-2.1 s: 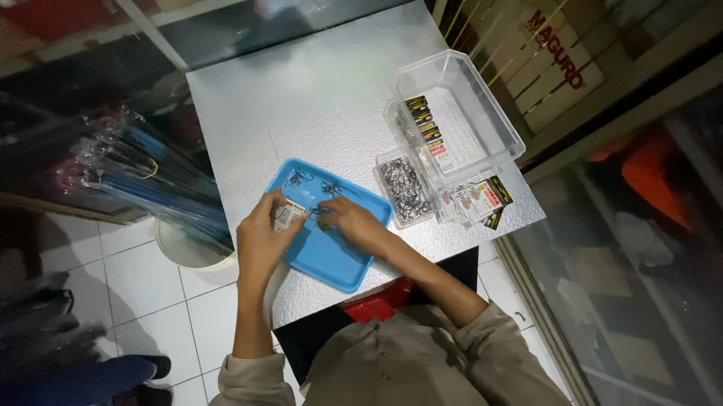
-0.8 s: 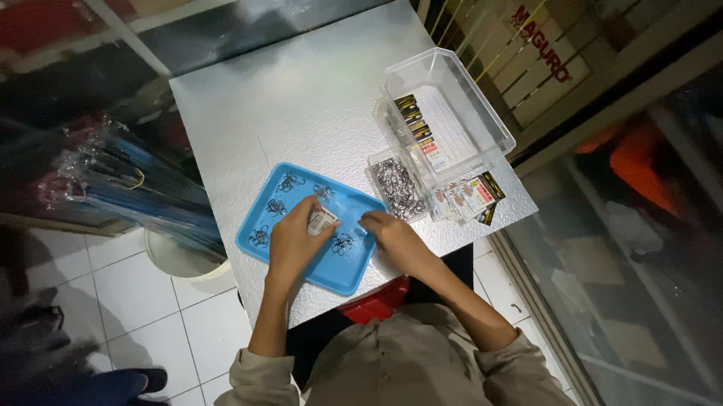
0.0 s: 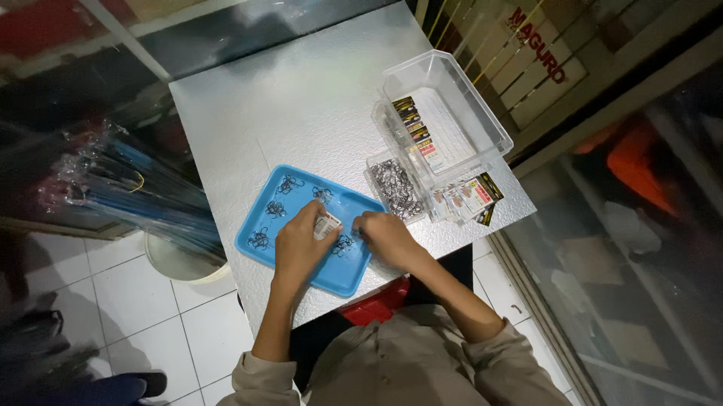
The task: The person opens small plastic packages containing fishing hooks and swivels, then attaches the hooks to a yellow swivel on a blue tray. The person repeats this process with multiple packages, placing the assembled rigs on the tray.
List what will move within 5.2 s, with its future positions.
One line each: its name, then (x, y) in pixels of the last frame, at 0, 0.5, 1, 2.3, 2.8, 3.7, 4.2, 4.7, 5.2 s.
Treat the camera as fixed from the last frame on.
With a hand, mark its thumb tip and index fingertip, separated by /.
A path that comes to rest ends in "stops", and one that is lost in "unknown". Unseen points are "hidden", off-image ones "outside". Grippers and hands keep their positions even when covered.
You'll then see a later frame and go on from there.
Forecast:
small clear hook packet with printed card: (327, 227) (356, 231) (386, 230) (425, 235) stops
small dark fishing hook: hidden (369, 222) (397, 225) (443, 226) (444, 224) (442, 225) stops
left hand: (340, 231)/(324, 217) (367, 238)/(355, 222) (393, 242)/(385, 221) (430, 251)/(423, 228) stops
right hand: (365, 237)/(360, 234) (372, 225)/(378, 209) (398, 226)/(412, 212) (450, 230)/(447, 224) (451, 229)/(449, 225) (449, 232)/(448, 226) (446, 232)/(444, 225) (443, 230)/(438, 218) (443, 228)/(439, 221)

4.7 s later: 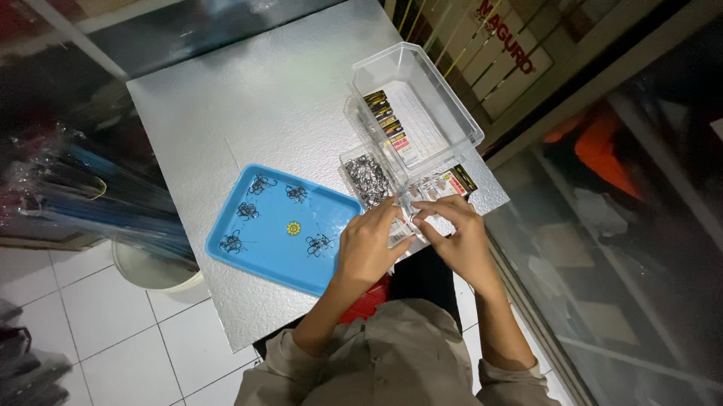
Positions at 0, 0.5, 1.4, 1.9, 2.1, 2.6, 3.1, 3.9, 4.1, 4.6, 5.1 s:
small clear hook packet with printed card: (401, 227) (401, 228) (402, 231) (400, 232) (400, 233) (400, 234) (358, 222) (283, 238) (288, 238) (307, 232) (361, 229)
small dark fishing hook: hidden hidden hidden hidden hidden hidden hidden hidden hidden (341, 229) (387, 214)
left hand: (409, 241)/(400, 220) (409, 241)/(401, 220) (412, 242)/(404, 221) (409, 243)/(402, 219) (409, 241)/(403, 219) (411, 244)/(403, 222) (380, 231)/(363, 208) (305, 236)/(279, 224) (308, 236)/(282, 224) (326, 233)/(303, 218) (380, 232)/(361, 215)
right hand: (415, 222)/(410, 210) (415, 220)/(411, 213) (413, 225)/(412, 215) (414, 220)/(417, 217) (412, 220)/(407, 218) (412, 221)/(405, 215) (416, 216)/(414, 211) (345, 234)/(339, 234) (341, 238)/(336, 240) (350, 233)/(349, 231) (392, 218)/(392, 214)

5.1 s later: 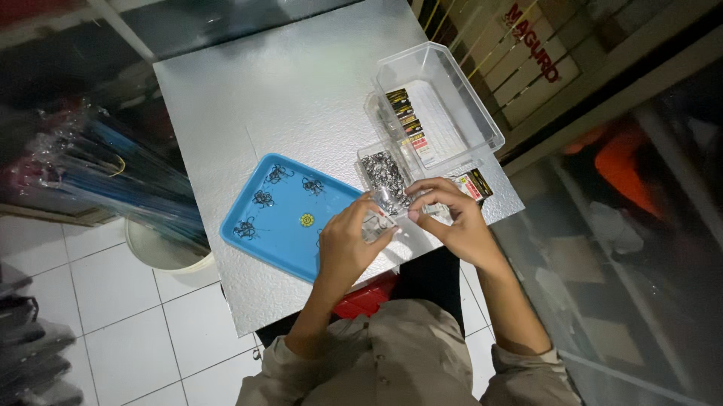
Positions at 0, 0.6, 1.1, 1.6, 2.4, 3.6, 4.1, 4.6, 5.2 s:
small clear hook packet with printed card: (376, 226) (392, 227) (396, 228) (399, 227) (406, 230) stops
small dark fishing hook: (404, 213) (414, 211) (414, 216) (419, 216) (421, 223) (416, 222) hidden hidden hidden
left hand: (395, 231)/(378, 212) (408, 233)/(391, 215) (415, 233)/(398, 213) (415, 236)/(400, 213) (418, 241)/(406, 217) stops
right hand: (409, 217)/(410, 213) (419, 213)/(422, 209) (420, 218)/(420, 215) (422, 214)/(425, 214) (423, 223)/(430, 222) (420, 226)/(420, 220) (413, 227)/(416, 225) (421, 230)/(418, 226) (425, 225)/(425, 223)

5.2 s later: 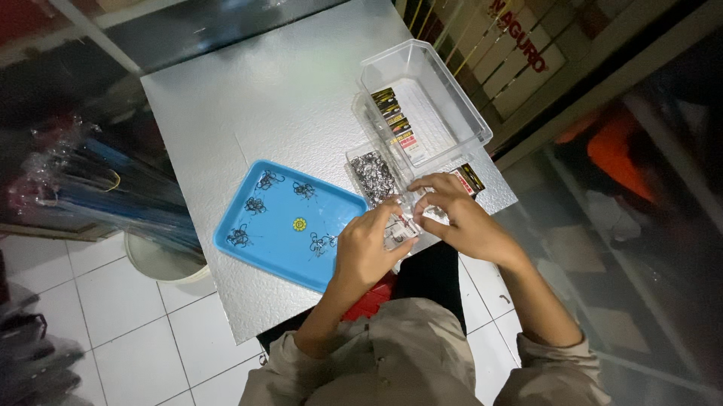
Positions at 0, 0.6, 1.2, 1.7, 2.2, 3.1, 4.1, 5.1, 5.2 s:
small clear hook packet with printed card: (400, 229) (450, 231) (479, 243) (480, 246) (471, 245) (293, 235) (300, 235) (423, 237) (426, 236)
small dark fishing hook: hidden hidden hidden hidden hidden hidden (340, 237) (432, 222) (438, 221)
left hand: (410, 244)/(399, 216) (459, 241)/(452, 215) (485, 256)/(486, 228) (492, 260)/(489, 234) (485, 254)/(481, 230) (315, 237)/(289, 223) (318, 238)/(297, 222) (436, 248)/(422, 222) (437, 248)/(426, 222)
right hand: (416, 222)/(416, 220) (461, 228)/(460, 227) (502, 252)/(500, 239) (495, 244)/(491, 233) (479, 242)/(491, 222) (346, 255)/(346, 249) (344, 246)/(345, 239) (442, 230)/(433, 223) (446, 227)/(436, 220)

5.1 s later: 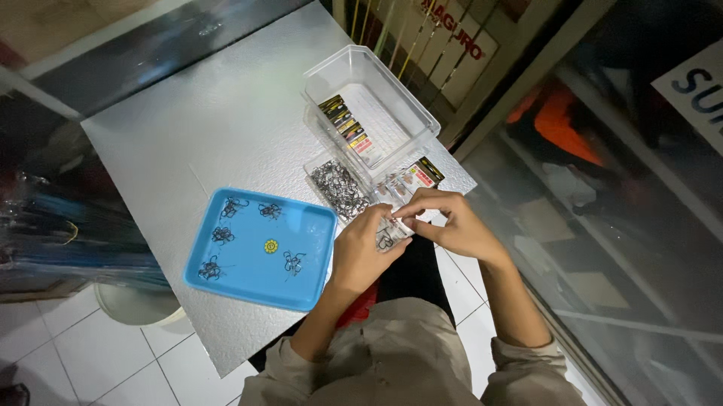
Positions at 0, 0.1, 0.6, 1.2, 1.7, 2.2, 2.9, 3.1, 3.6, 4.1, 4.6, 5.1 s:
small clear hook packet with printed card: (391, 233) (394, 232) (396, 229) (399, 229) (400, 232) (399, 232) (405, 233) (405, 234) (406, 232) (409, 234) stops
small dark fishing hook: (394, 218) (400, 216) (409, 216) (412, 216) (408, 216) hidden hidden hidden hidden hidden hidden hidden
left hand: (406, 242)/(388, 219) (407, 242)/(391, 219) (409, 241)/(393, 220) (412, 242)/(396, 219) (416, 241)/(400, 218) (410, 237)/(399, 216) (422, 241)/(405, 219) (422, 239)/(406, 220) (424, 238)/(405, 219) (428, 242)/(410, 221) stops
right hand: (405, 224)/(394, 219) (409, 221)/(398, 215) (415, 222)/(408, 216) (417, 219)/(414, 215) (411, 214)/(411, 212) (414, 225)/(407, 221) (425, 236)/(421, 228) (428, 236)/(427, 233) (434, 227)/(430, 223) (428, 223)/(427, 221) (424, 226)/(420, 223) (428, 241)/(433, 235)

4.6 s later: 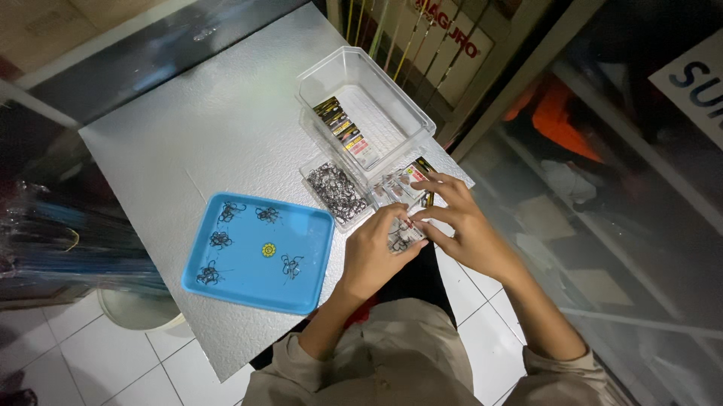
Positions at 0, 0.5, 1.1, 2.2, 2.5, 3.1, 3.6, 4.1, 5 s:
small clear hook packet with printed card: (404, 233) (407, 236) (403, 239) (403, 238) (380, 231) (265, 291) (246, 296) (250, 294) (256, 285)
left hand: (422, 244)/(403, 220) (421, 239)/(407, 220) (412, 247)/(405, 218) (418, 252)/(407, 213) (404, 246)/(376, 207) (289, 288)/(251, 274) (266, 291)/(234, 280) (271, 291)/(239, 281) (275, 284)/(245, 274)
right hand: (417, 226)/(413, 223) (422, 241)/(427, 234) (432, 229)/(427, 230) (425, 231)/(425, 228) (397, 231)/(390, 218) (298, 268)/(287, 260) (296, 255)/(288, 254) (299, 251)/(295, 251) (296, 251)/(295, 248)

